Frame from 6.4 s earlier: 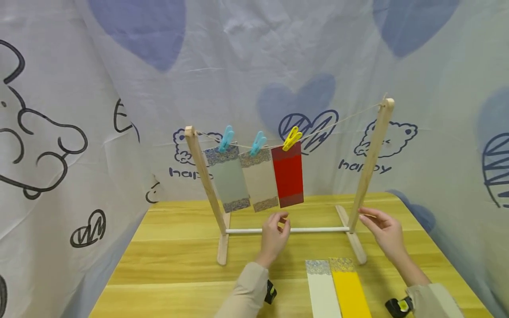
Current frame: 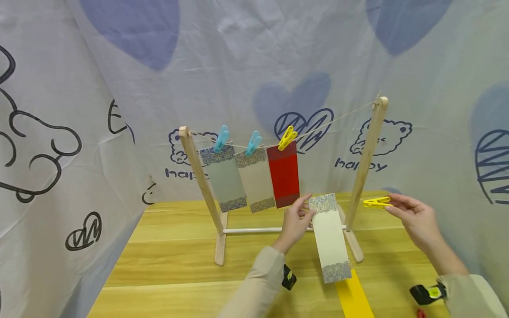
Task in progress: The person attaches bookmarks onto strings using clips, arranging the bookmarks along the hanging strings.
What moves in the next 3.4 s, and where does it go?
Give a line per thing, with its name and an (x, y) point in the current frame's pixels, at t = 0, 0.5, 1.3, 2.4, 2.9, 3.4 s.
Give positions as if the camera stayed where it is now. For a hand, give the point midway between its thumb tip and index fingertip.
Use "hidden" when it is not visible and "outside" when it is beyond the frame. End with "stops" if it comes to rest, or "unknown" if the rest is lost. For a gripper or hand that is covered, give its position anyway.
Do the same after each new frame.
cream-white bookmark with patterned ends: (330, 238) (328, 222) (327, 203) (320, 183) (316, 182) (315, 182)
yellow clothespin: (377, 202) (375, 175) (358, 136) (326, 121) (321, 125) (322, 123)
left hand: (309, 200) (308, 186) (307, 168) (300, 153) stops
right hand: (378, 199) (376, 172) (359, 136) (329, 118) (324, 121) (325, 121)

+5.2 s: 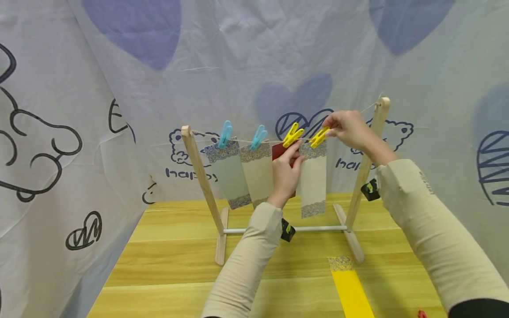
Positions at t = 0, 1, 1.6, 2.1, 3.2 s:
cream-white bookmark with patterned ends: (313, 179) (320, 173) (311, 169) stops
left hand: (299, 147) (299, 149) (294, 161) (295, 171) (301, 209)
right hand: (320, 133) (310, 128) (316, 126) (336, 133) (355, 193)

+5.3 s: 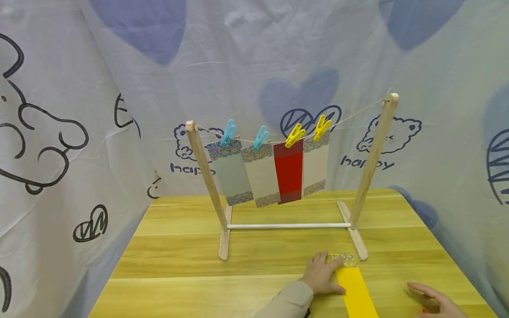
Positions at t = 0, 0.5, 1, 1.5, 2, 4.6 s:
red clothespin: (427, 312) (427, 312) (427, 312) (427, 312) outside (415, 287)
left hand: (340, 268) (341, 268) (343, 271) (342, 271) (341, 273) (332, 255)
right hand: (400, 287) (408, 297) (417, 302) (413, 304) (414, 305) (405, 278)

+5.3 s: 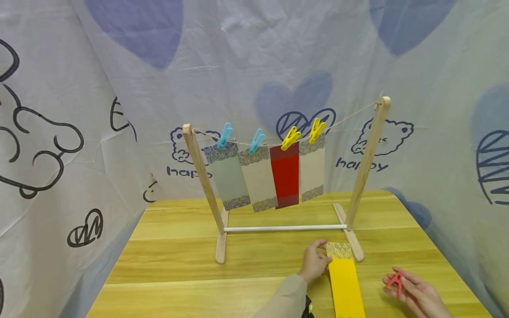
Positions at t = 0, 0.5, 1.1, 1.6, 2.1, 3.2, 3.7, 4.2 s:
yellow bookmark with patterned ends: (345, 286) (343, 277) (341, 269) (342, 260) (345, 253) (350, 215) (350, 202) (353, 190)
red clothespin: (395, 283) (394, 275) (387, 260) (388, 240) (385, 218) (399, 161) (398, 134) (379, 103)
left hand: (324, 246) (321, 238) (319, 230) (321, 220) (324, 214) (330, 179) (330, 167) (335, 156)
right hand: (388, 268) (383, 260) (373, 253) (374, 234) (380, 212) (394, 159) (395, 134) (379, 105)

